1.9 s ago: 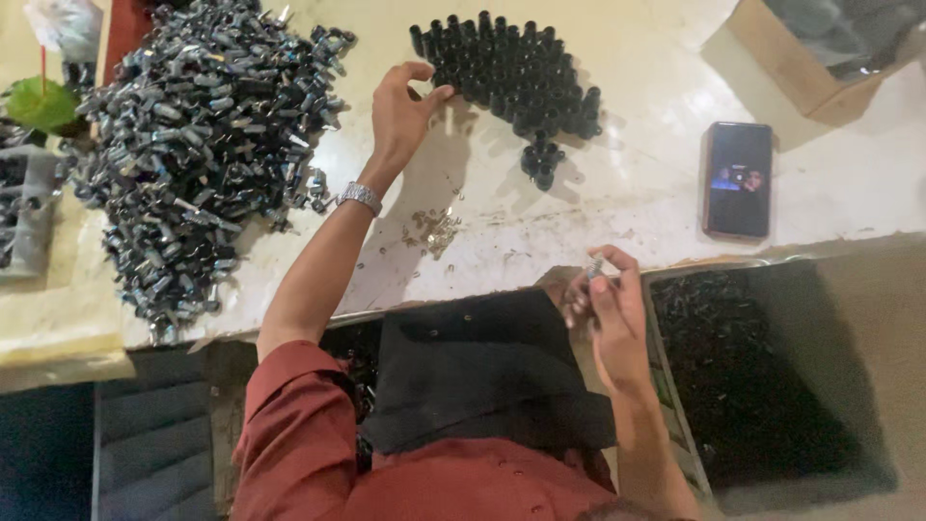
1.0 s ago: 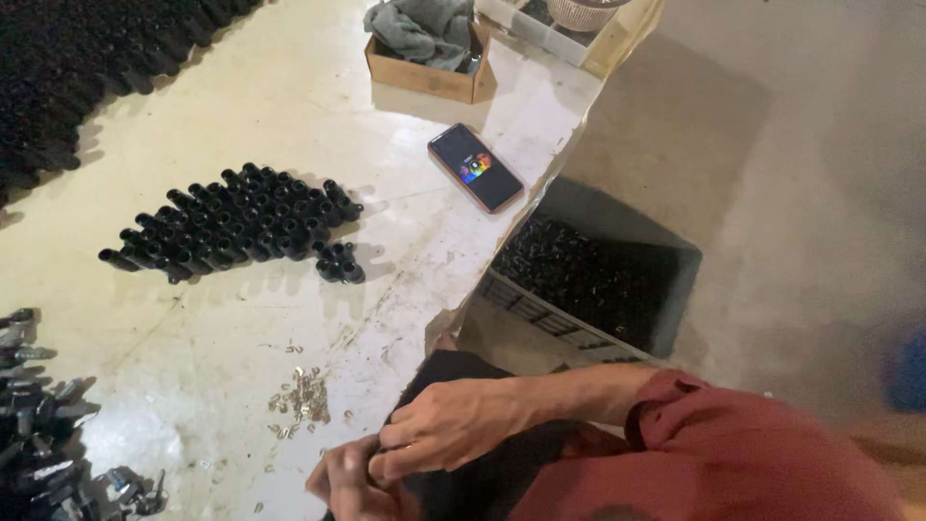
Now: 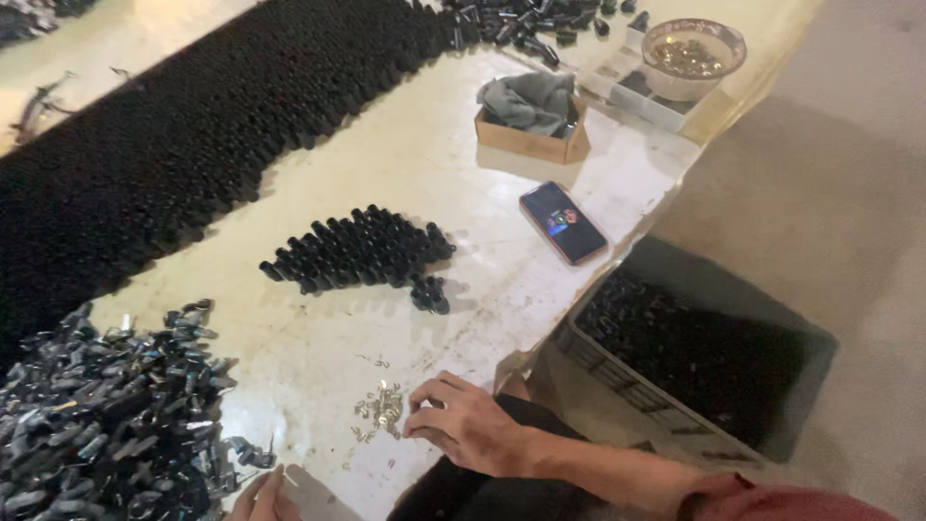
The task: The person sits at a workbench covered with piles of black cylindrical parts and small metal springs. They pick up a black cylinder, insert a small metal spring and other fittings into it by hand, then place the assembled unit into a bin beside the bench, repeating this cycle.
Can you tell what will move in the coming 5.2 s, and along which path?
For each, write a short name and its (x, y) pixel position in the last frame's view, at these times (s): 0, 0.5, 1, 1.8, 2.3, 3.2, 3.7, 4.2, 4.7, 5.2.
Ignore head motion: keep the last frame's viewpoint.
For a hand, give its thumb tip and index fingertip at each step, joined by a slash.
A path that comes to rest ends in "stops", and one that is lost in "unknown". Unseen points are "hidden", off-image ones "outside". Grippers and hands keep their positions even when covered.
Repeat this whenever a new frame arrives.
metal lock core with black key: (250, 454) (262, 450) (249, 448) (403, 452) (403, 446) (520, 375) (484, 388) hidden hidden hidden
black cylindrical housing: hidden hidden hidden hidden hidden (288, 289) (361, 370) hidden hidden hidden
left hand: (274, 480)/(267, 450) (292, 461)/(273, 454) (273, 448)/(253, 444) (405, 451)/(417, 429) (404, 446)/(413, 425) (308, 277)/(287, 264) (373, 360)/(360, 345) (471, 474)/(467, 423) outside (228, 434)/(218, 410)
right hand: (419, 438)/(409, 432) (438, 440)/(419, 436) (441, 426)/(429, 422) (409, 434)/(409, 425) (417, 423)/(416, 417) (517, 359)/(504, 360) (489, 388)/(470, 367) (492, 452)/(478, 445) (407, 462)/(387, 431) (400, 411)/(390, 402)

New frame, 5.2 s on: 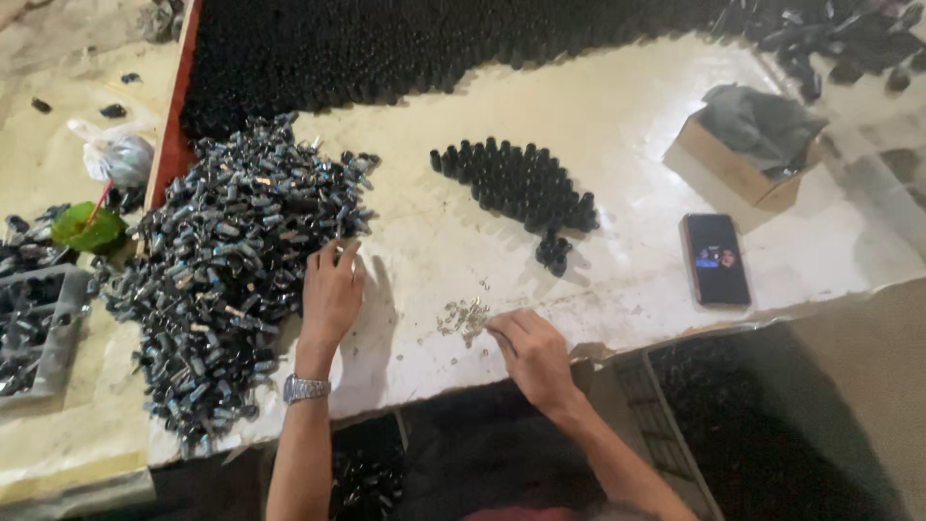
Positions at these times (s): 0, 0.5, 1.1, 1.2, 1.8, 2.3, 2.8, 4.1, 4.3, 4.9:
metal lock core with black key: hidden (341, 279) (365, 285) (361, 278) (462, 322) (466, 314) (495, 344) (487, 370) (492, 388) (485, 401)
black cylindrical housing: hidden hidden hidden hidden hidden hidden hidden (459, 371) (473, 392) (464, 406)
left hand: (360, 273)/(360, 251) (358, 301)/(358, 291) (379, 286)/(364, 271) (375, 286)/(356, 268) (447, 313)/(458, 310) (462, 315)/(475, 314) (477, 301)/(483, 308) (469, 383)/(463, 335) (472, 403)/(472, 361) (453, 427)/(412, 373)
right hand: (491, 334)/(488, 322) (466, 348)/(460, 334) (470, 336)/(463, 324) (467, 336)/(461, 325) (479, 310)/(481, 301) (480, 306)/(484, 297) (512, 333)/(509, 322) (499, 377)/(498, 359) (502, 398)/(508, 372) (471, 416)/(479, 394)

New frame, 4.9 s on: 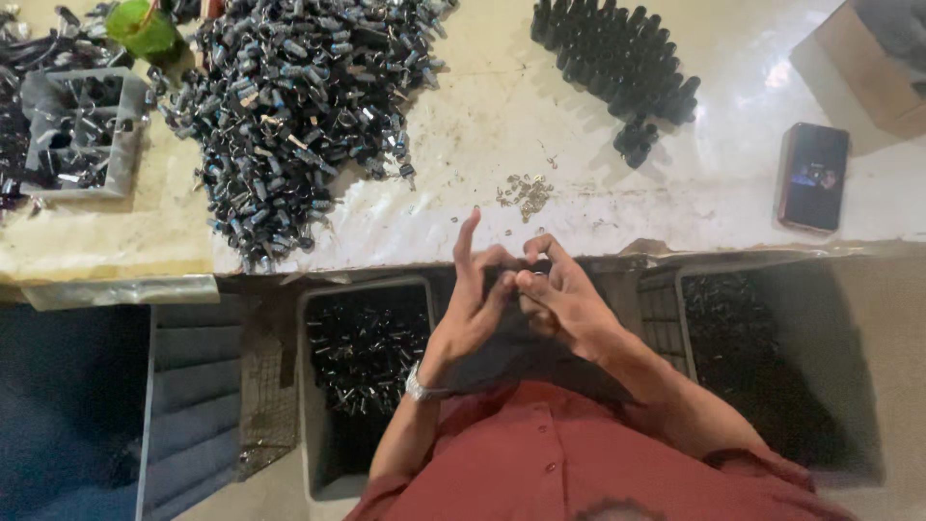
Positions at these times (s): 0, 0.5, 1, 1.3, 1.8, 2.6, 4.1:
metal lock core with black key: hidden (403, 154) (403, 154) (403, 154) (403, 154) (430, 167) (531, 231)
left hand: (505, 283)/(474, 225) (414, 254)/(425, 235) (410, 187)/(406, 168) (405, 195)/(410, 176) (395, 201)/(401, 185) (430, 175)/(419, 169) (526, 231)/(536, 236)
right hand: (523, 277)/(531, 262) (520, 250)/(522, 212) (525, 187)/(519, 182) (522, 292)/(521, 297) (525, 327)/(534, 310) (549, 215)/(549, 205) (543, 231)/(547, 223)

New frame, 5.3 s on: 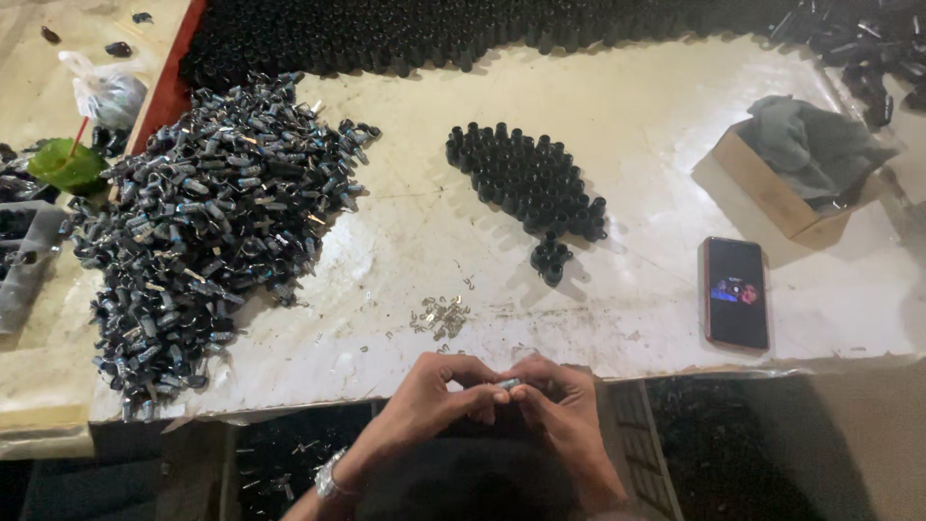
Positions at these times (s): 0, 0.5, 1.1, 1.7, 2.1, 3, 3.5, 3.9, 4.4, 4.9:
metal lock core with black key: (506, 385) (583, 381) (509, 372) (546, 380) (444, 374) (429, 421) (428, 408) (434, 400) hidden hidden
black cylindrical housing: hidden (455, 162) (436, 160) (409, 199) (422, 376) hidden hidden hidden hidden hidden
left hand: (494, 390)/(496, 393) (447, 174)/(440, 147) (442, 167)/(424, 134) (440, 203)/(426, 198) (424, 383)/(424, 342) (420, 410)/(407, 369) (414, 400)/(397, 364) (416, 400)/(410, 376) unknown
right hand: (515, 384)/(509, 376) (584, 383)/(571, 371) (513, 381)/(511, 342) (540, 384)/(545, 348) (456, 386)/(454, 376) (455, 425)/(453, 427) (444, 414)/(459, 426) (441, 426)/(445, 423) (413, 466)/(410, 434) (460, 360)/(465, 323)

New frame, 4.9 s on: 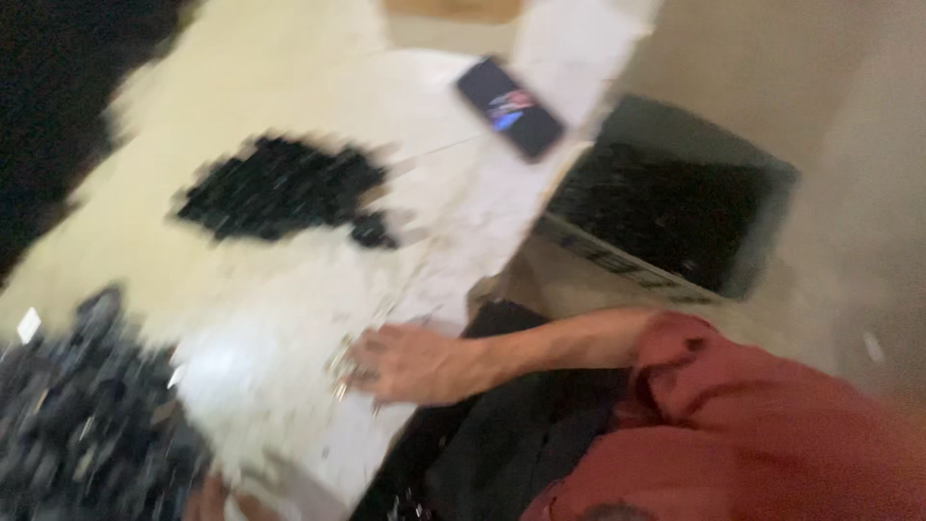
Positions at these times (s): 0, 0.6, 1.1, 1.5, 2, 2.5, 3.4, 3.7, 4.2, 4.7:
metal lock core with black key: hidden hidden (211, 520) outside (361, 401) (368, 408) (480, 350) (471, 321) (413, 367) (449, 405)
black cylindrical housing: hidden hidden hidden hidden hidden hidden (181, 265) (185, 290) (384, 397) (421, 424)
right hand: (375, 409)/(344, 381) (357, 389)/(331, 395) (366, 394)/(345, 396) (360, 390)/(343, 392) (376, 398)/(368, 392) (375, 402)/(369, 399) (475, 342)/(459, 338) (478, 330)/(447, 303) (424, 363)/(419, 359) (419, 364)/(428, 365)

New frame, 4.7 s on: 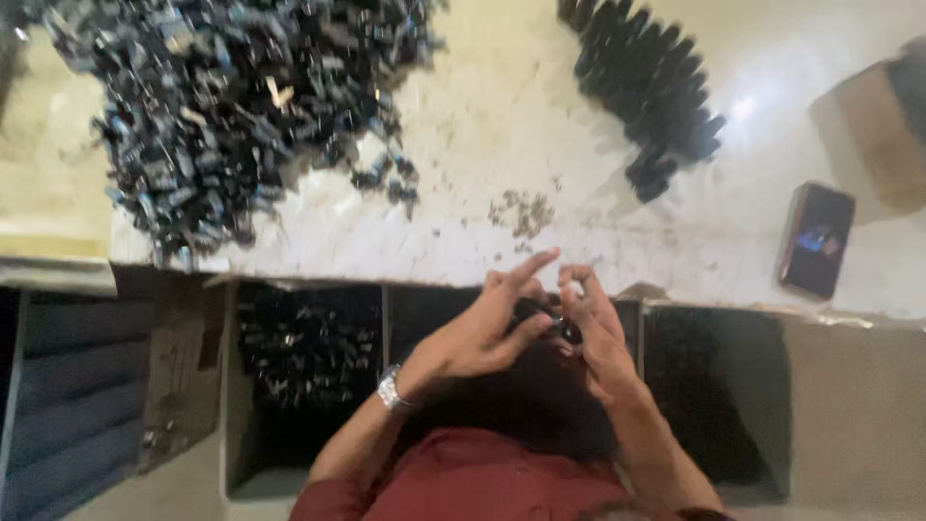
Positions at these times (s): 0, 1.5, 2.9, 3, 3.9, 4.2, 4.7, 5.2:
metal lock core with black key: (370, 174) (516, 261) (664, 279) (652, 275) (531, 300) hidden hidden hidden
black cylindrical housing: hidden hidden (561, 55) (560, 52) (520, 298) hidden hidden hidden
metal lock core with black key: hidden (395, 188) (395, 188) (395, 188) (395, 188) (395, 188) (403, 189) (417, 188)
left hand: (533, 328)/(537, 255) (521, 270)/(513, 257) (583, 64)/(587, 42) (580, 65)/(569, 51) (504, 305)/(511, 250) (342, 329)/(369, 299) (408, 206)/(400, 197) (423, 203)/(407, 189)
right hand: (575, 285)/(564, 292) (556, 274)/(555, 259) (680, 292)/(677, 265) (670, 292)/(673, 259) (516, 304)/(517, 293) (515, 283)/(522, 242) (551, 244)/(560, 235) (533, 240)/(536, 225)

